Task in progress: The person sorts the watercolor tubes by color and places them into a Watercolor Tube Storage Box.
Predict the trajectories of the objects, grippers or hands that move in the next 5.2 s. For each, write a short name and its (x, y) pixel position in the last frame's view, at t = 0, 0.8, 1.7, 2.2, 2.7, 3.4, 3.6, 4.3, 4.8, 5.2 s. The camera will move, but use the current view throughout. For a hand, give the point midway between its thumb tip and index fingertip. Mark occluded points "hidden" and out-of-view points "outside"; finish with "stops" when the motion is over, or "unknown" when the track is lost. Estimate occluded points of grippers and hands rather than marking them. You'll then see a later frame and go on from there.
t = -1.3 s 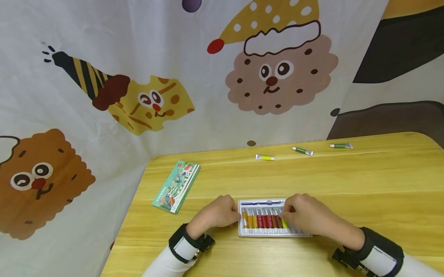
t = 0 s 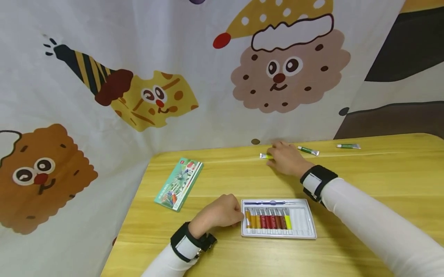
yellow paint tube: (268, 157) (273, 153) (287, 177) (295, 205) (293, 220) stops
right hand: (270, 159) (279, 156) (288, 179) (296, 211) (294, 222) (297, 229) stops

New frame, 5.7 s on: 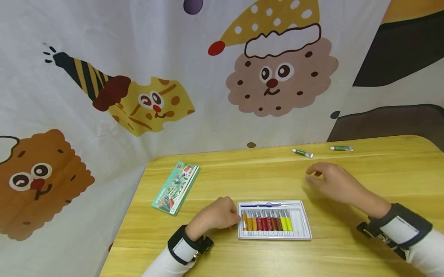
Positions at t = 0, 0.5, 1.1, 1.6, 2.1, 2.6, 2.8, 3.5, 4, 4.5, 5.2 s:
light green paint tube: (341, 148) (338, 149) (341, 159) (340, 161) (340, 159) (340, 158) (340, 158) (324, 178) (305, 203) (294, 220) (294, 222)
right hand: (309, 178) (341, 148) (342, 160) (347, 160) (346, 164) (344, 164) (343, 160) (323, 178) (304, 201) (294, 219) (294, 225)

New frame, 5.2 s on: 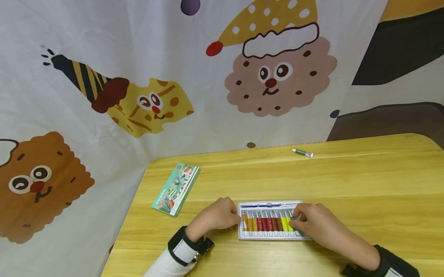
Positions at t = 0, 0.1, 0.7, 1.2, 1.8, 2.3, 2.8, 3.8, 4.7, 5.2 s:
dark green paint tube: (302, 153) (302, 153) (302, 153) (302, 153) (302, 153) (302, 153) (301, 154) (303, 161) (302, 160) (305, 163)
right hand: (294, 226) (295, 226) (298, 232) (298, 232) (298, 231) (298, 171) (304, 157) (308, 160) (308, 167) (309, 170)

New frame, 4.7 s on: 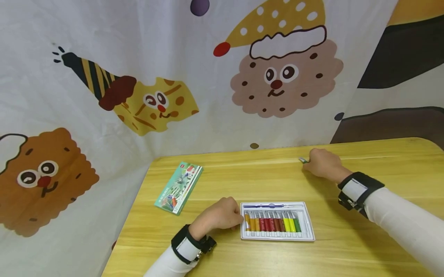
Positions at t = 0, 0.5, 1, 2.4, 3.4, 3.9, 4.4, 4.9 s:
dark green paint tube: (305, 162) (309, 164) (308, 199) (302, 222) (303, 222) (305, 223) (306, 218) (306, 218)
right hand: (312, 169) (312, 172) (310, 203) (306, 230) (307, 231) (308, 228) (314, 215) (318, 227)

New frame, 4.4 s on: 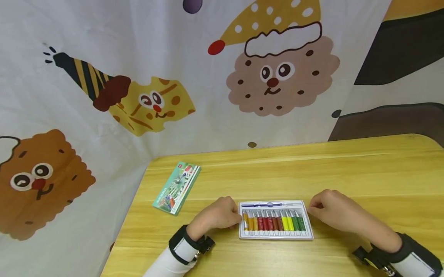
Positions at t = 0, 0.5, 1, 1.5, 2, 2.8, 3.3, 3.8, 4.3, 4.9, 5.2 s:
white plastic paint tray: (275, 220) (275, 220) (275, 220) (275, 220) (275, 220) (278, 218) (287, 209) (298, 197) (303, 195) (301, 192) (298, 192)
teal illustrated paint box sleeve: (177, 188) (177, 188) (177, 188) (177, 188) (179, 186) (184, 186) (195, 185) (200, 189) (201, 189) (212, 191) (218, 192)
left hand: (239, 224) (239, 224) (236, 220) (209, 181) (182, 190) (180, 201) (189, 193) (193, 192) (177, 189) (188, 194) (195, 195)
right hand: (312, 213) (316, 225) (315, 226) (315, 225) (315, 225) (314, 222) (324, 212) (334, 201) (340, 198) (337, 195) (334, 194)

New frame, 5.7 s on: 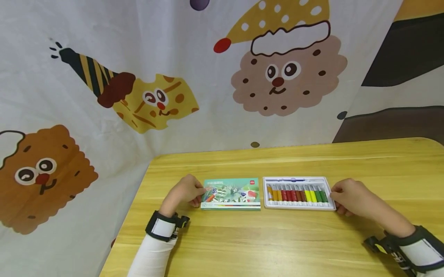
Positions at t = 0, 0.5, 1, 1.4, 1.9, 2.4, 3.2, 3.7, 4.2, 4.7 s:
white plastic paint tray: (298, 193) (297, 194) (297, 195) (295, 196) (293, 196) (291, 196) (290, 197) (290, 197) (294, 199) (301, 202)
teal illustrated paint box sleeve: (231, 193) (234, 192) (237, 195) (239, 195) (245, 195) (249, 195) (253, 196) (257, 197) (261, 198) (266, 200)
left hand: (207, 196) (210, 196) (213, 195) (215, 195) (221, 198) (224, 198) (229, 198) (232, 200) (235, 202) (238, 206)
right hand: (334, 197) (332, 198) (332, 198) (329, 199) (327, 200) (325, 199) (322, 200) (320, 201) (318, 203) (313, 206)

